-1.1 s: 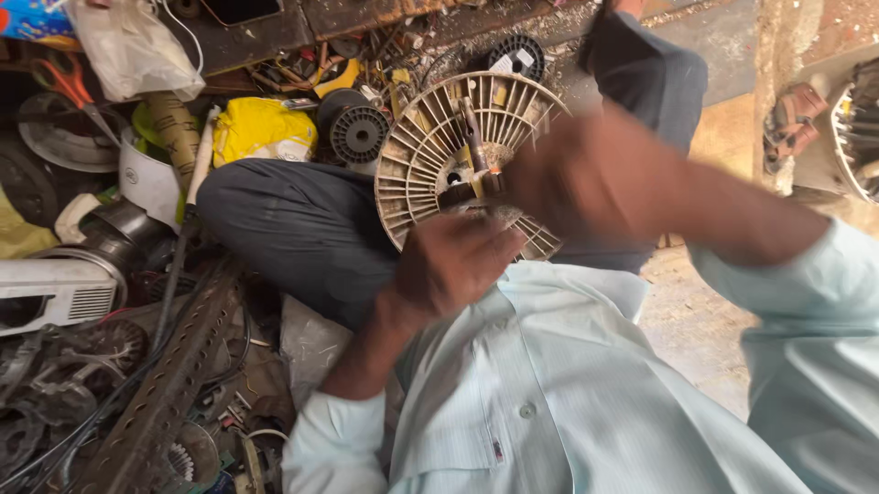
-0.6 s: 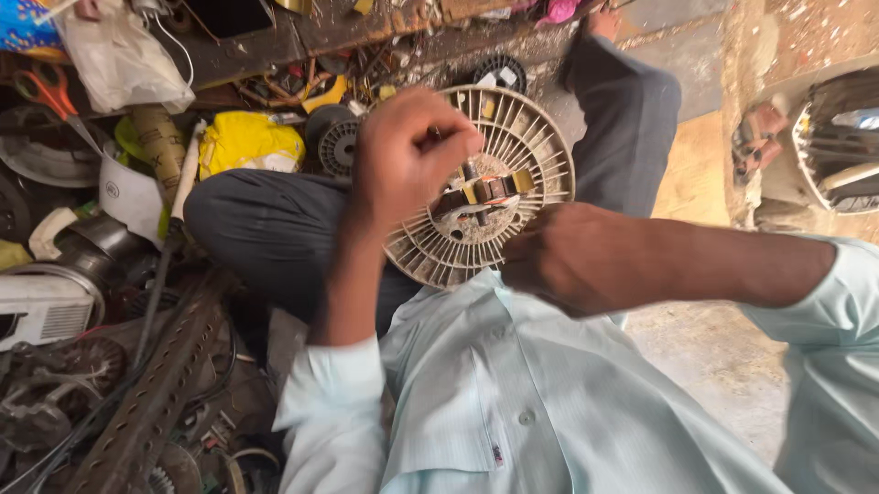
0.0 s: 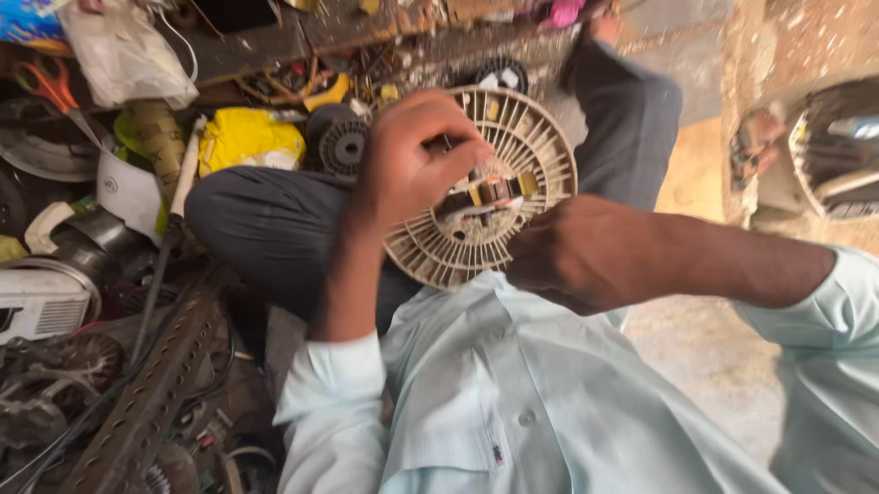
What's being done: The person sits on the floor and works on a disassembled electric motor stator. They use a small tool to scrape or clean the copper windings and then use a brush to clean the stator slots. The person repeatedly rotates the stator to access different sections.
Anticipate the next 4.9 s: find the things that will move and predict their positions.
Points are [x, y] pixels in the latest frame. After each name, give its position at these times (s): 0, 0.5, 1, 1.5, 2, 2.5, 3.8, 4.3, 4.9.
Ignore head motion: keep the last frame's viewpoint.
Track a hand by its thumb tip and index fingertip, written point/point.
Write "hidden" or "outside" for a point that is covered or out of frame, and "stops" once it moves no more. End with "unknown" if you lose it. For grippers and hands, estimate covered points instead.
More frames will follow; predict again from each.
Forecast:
motor stator on round beige fan grille: [481, 191] [471, 196] [473, 203] [482, 201] [483, 193] [469, 193] [475, 194] [464, 182] [471, 198]
left hand: [488, 166]/[481, 154] [493, 154]/[481, 144] [504, 155]/[487, 150] [454, 199]/[446, 199] [487, 219]/[475, 227] [496, 241]/[491, 236] [493, 250]/[491, 239] [495, 230]/[489, 210] [475, 201]/[467, 196]
right hand: [549, 261]/[545, 252] [566, 212]/[572, 201] [548, 135]/[532, 112] [502, 100]/[505, 91] [490, 150]/[482, 142] [535, 212]/[525, 207] [505, 168]/[483, 161] [537, 244]/[533, 240] [522, 138]/[525, 126]

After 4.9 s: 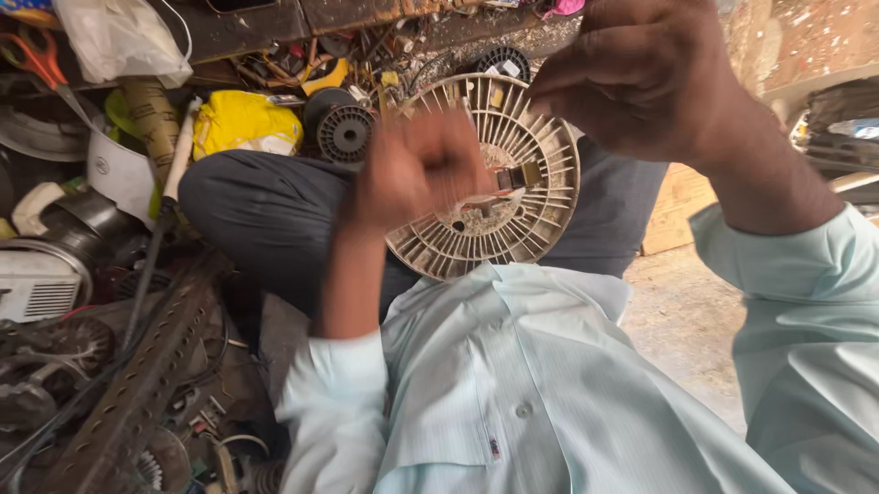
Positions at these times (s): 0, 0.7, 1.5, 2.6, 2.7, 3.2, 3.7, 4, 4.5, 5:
left hand: [483, 183]/[475, 177] [508, 127]/[500, 119] [491, 183]/[488, 167] [491, 134]/[477, 120] [476, 132]/[466, 133] [496, 135]/[476, 126] [493, 227]/[484, 219] [490, 224]/[481, 225] [491, 222]/[483, 218] [501, 137]/[481, 134]
right hand: [539, 116]/[543, 103] [567, 188]/[534, 169] [541, 250]/[530, 248] [567, 190]/[544, 173] [563, 255]/[552, 245] [591, 186]/[589, 171] [506, 153]/[500, 141] [463, 134]/[470, 111] [476, 133]/[493, 105] [586, 84]/[575, 72]

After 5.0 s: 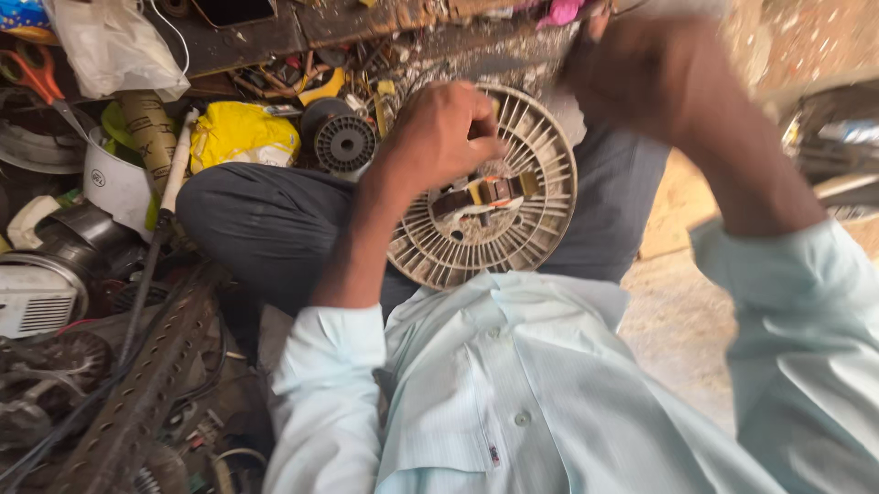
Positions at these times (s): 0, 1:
right hand: [588, 90]/[576, 79] [654, 195]/[646, 185]

